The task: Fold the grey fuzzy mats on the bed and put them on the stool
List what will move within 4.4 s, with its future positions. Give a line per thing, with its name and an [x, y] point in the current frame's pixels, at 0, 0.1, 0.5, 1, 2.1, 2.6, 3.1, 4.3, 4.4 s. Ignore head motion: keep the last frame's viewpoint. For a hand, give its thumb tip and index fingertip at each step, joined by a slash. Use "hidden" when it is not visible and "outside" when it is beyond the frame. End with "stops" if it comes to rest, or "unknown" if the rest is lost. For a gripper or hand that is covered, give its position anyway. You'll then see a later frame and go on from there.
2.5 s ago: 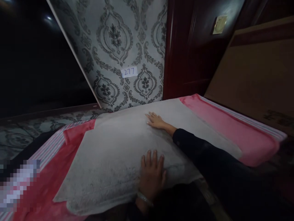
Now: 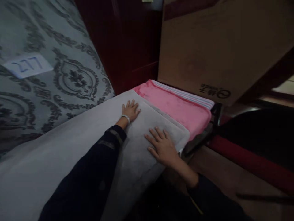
grey fuzzy mat: [122, 169] [122, 169] [122, 169] [129, 157] [119, 160] [118, 162] [118, 159] outside outside
left hand: [141, 110]/[140, 105] [148, 114]/[149, 110] [151, 110]/[152, 104] [140, 103]/[136, 103] [128, 110]/[127, 109] [126, 111]/[124, 109] [120, 114]/[120, 115] [122, 181]/[124, 161] [105, 196]/[108, 172]
right hand: [149, 149]/[145, 138] [149, 147]/[145, 140] [167, 132]/[164, 124] [179, 126]/[172, 123] [176, 127]/[172, 123] [176, 128]/[172, 124] [176, 129]/[173, 124] [154, 145]/[152, 135] [155, 145]/[152, 136]

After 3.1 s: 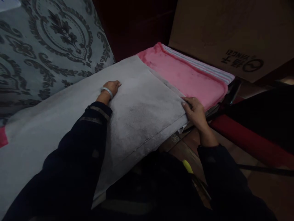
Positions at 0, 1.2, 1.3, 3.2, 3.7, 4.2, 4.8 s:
grey fuzzy mat: [119, 129] [61, 203] [61, 203] [83, 171] hidden outside outside
left hand: [120, 85]/[119, 86] [124, 146]/[126, 130] [109, 156]/[110, 138] outside outside [88, 181]/[89, 164] [77, 181]/[84, 169]
right hand: [182, 103]/[179, 98] [157, 118]/[154, 108] [157, 118]/[155, 110] unknown

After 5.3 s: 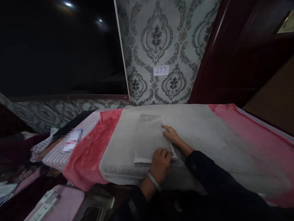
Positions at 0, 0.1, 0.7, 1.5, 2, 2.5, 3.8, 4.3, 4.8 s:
grey fuzzy mat: [184, 140] [185, 141] [191, 139] [193, 139] [194, 137] [195, 138] [189, 145] [193, 144] [194, 139]
left hand: [169, 158]/[172, 156] [169, 157]/[171, 156] [171, 161]/[174, 157] [149, 150]/[147, 139] [152, 152]/[149, 141] [154, 153]/[150, 142] [154, 154]/[150, 141] [155, 155]/[151, 141] [159, 161]/[153, 145]
right hand: [163, 133]/[160, 126] [163, 132]/[159, 125] [169, 133]/[168, 124] [175, 136]/[172, 127] [177, 134]/[175, 125] [178, 134]/[176, 125] [174, 123]/[174, 116] [178, 132]/[180, 123] [188, 147]/[185, 136]

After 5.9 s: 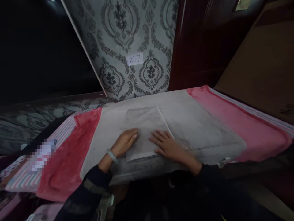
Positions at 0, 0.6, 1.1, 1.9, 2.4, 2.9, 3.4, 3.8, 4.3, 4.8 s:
grey fuzzy mat: [172, 127] [172, 127] [172, 127] [172, 129] [172, 128] [169, 116] [146, 133] [150, 130] stops
left hand: [136, 136]/[141, 131] [155, 115]/[157, 110] [156, 113]/[157, 108] [135, 120]/[133, 119] [137, 114]/[134, 111] unknown
right hand: [156, 148]/[150, 138] [155, 153]/[148, 140] [156, 152]/[148, 141] [157, 156]/[150, 143] [158, 154]/[151, 138] [168, 130]/[155, 119] [139, 159]/[130, 149] [140, 160]/[131, 150] [160, 138]/[154, 132] [185, 121]/[186, 115]

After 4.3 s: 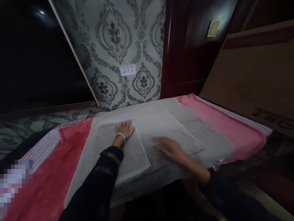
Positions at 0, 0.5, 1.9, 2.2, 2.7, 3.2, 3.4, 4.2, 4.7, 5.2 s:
left hand: [133, 127]/[130, 122] [136, 128]/[134, 122] [136, 123]/[135, 119] [136, 122]/[132, 116] [138, 128]/[138, 124] [139, 129]/[137, 123] [138, 129]/[137, 123] [140, 130]/[138, 123] [141, 129]/[139, 122] [136, 127]/[134, 123]
right hand: [158, 147]/[152, 141] [180, 128]/[179, 122] [141, 177]/[130, 167] [143, 184]/[134, 171] [144, 157]/[138, 146] [165, 142]/[162, 133] [171, 143]/[168, 133] [159, 118]/[158, 113] [175, 121]/[175, 116] [169, 135]/[165, 126]

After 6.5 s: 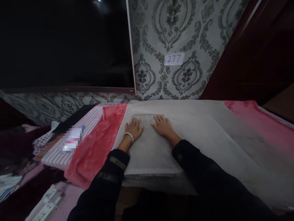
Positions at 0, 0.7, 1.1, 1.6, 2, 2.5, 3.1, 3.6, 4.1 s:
grey fuzzy mat: [181, 138] [181, 138] [181, 138] [181, 138] [179, 137] [183, 139] [182, 141] [182, 143] [162, 139]
left hand: [142, 126]/[140, 120] [143, 125]/[141, 118] [143, 124]/[140, 118] [167, 126]/[163, 118] [167, 126]/[164, 119] [167, 127]/[166, 120] [158, 114]/[161, 115] [145, 111]/[152, 111] [155, 111]/[156, 112]
right hand: [151, 123]/[154, 117] [161, 145]/[160, 134] [196, 151]/[193, 140] [231, 144]/[229, 138] [238, 147]/[237, 147] [257, 160]/[256, 156] [247, 154]/[245, 150] [228, 132]/[219, 133] [161, 164]/[150, 147]

